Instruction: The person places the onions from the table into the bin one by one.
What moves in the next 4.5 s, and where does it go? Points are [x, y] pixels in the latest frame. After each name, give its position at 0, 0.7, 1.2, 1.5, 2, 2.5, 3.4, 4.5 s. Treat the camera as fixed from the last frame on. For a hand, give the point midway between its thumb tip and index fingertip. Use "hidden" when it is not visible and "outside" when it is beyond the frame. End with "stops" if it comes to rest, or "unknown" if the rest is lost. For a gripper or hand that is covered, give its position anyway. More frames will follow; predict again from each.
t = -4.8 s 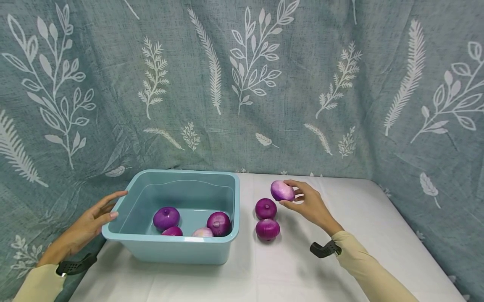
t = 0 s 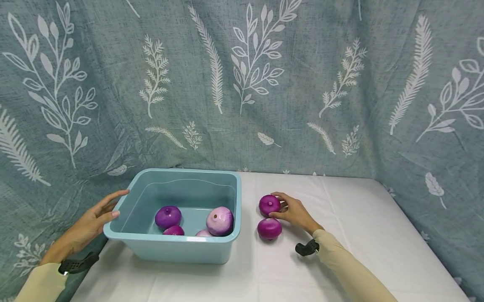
magenta onion: [269, 206] [275, 204] [278, 200] [276, 199] [271, 196] [263, 194] [252, 181] [192, 218]
right hand: [275, 203] [280, 201] [282, 198] [281, 196] [276, 194] [269, 192] [259, 181] [263, 201]

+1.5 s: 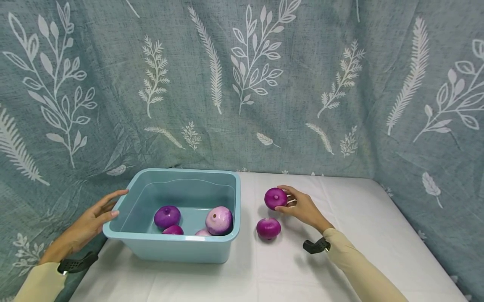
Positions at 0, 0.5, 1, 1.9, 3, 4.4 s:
magenta onion: [275, 199] [270, 196] [262, 194] [251, 181] [191, 218] [191, 218]
right hand: [280, 196] [275, 194] [268, 192] [258, 181] [263, 201] [277, 224]

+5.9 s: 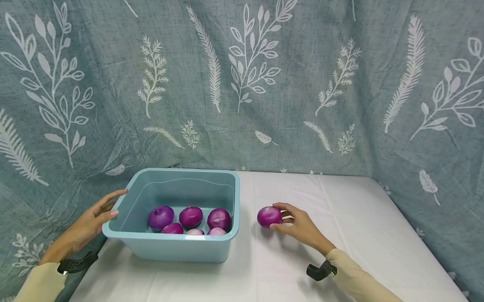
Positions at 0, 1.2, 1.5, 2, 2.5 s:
magenta onion: [269, 217] [264, 199] [260, 195] [248, 188] [231, 189]
right hand: [276, 214] [272, 197] [269, 193] [258, 186] [241, 187]

